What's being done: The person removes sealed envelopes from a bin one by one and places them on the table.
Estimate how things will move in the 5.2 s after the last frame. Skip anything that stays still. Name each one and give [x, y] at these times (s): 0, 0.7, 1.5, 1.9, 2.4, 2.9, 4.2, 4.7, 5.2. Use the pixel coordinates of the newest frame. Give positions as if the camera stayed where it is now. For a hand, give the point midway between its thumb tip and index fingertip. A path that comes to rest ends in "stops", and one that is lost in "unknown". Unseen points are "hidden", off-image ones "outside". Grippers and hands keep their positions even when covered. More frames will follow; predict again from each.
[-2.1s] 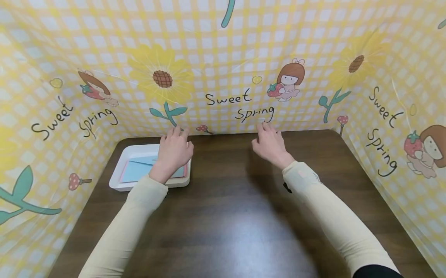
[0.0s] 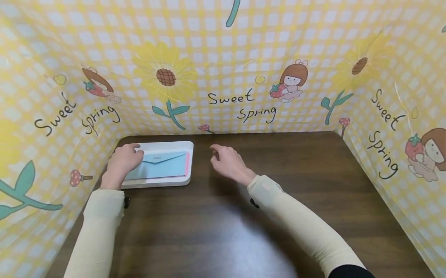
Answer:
left hand: [134, 147] [123, 153] [123, 157] stops
right hand: [205, 152] [193, 157] [179, 162] [175, 163] stops

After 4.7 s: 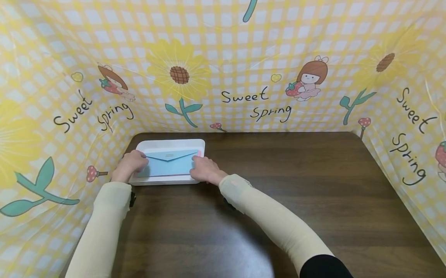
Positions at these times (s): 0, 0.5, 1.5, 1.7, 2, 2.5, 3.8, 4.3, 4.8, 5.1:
light blue envelope: [167, 163] [168, 163] [168, 163] [168, 162] [169, 159] [170, 158] [172, 156] [174, 155] [177, 155] [179, 154]
right hand: [185, 164] [185, 163] [186, 161] [186, 159] [189, 156] [189, 156] [195, 153] [196, 153] [200, 153] [202, 154]

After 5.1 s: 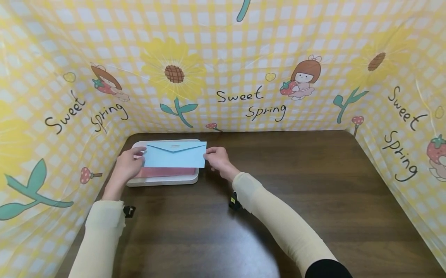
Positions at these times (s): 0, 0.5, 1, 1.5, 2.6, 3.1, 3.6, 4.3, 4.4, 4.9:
light blue envelope: [175, 154] [179, 155] [183, 156] [188, 156] [200, 157] [208, 156] [218, 155] [227, 153] [229, 152] [234, 151]
left hand: [139, 152] [134, 154] [125, 169] [127, 175] [125, 175] stops
right hand: [197, 154] [202, 154] [207, 154] [211, 155] [223, 155] [230, 155] [239, 154] [248, 152] [249, 152] [253, 151]

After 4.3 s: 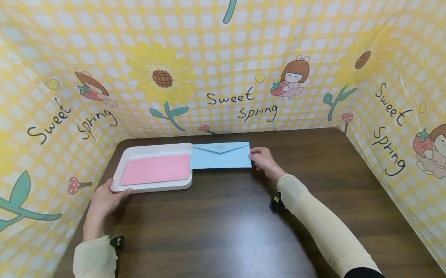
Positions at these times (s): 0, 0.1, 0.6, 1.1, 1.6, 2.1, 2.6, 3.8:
light blue envelope: [220, 155] [222, 155] [227, 153] stops

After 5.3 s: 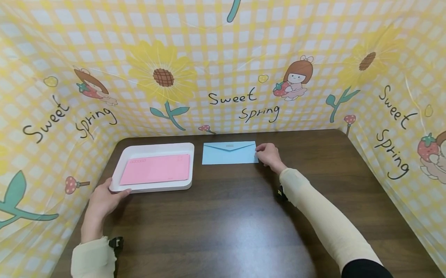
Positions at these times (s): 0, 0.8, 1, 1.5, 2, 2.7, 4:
right hand: [248, 152] [232, 164] [232, 164] [232, 163] [231, 161] stops

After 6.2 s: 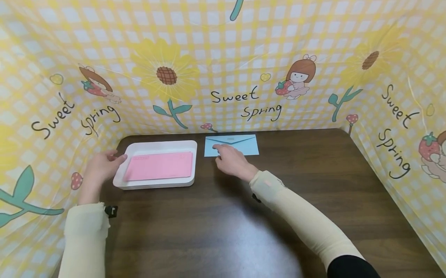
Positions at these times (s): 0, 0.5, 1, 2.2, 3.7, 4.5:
right hand: [208, 151] [193, 151] [181, 160] [176, 169] [176, 158] [176, 164]

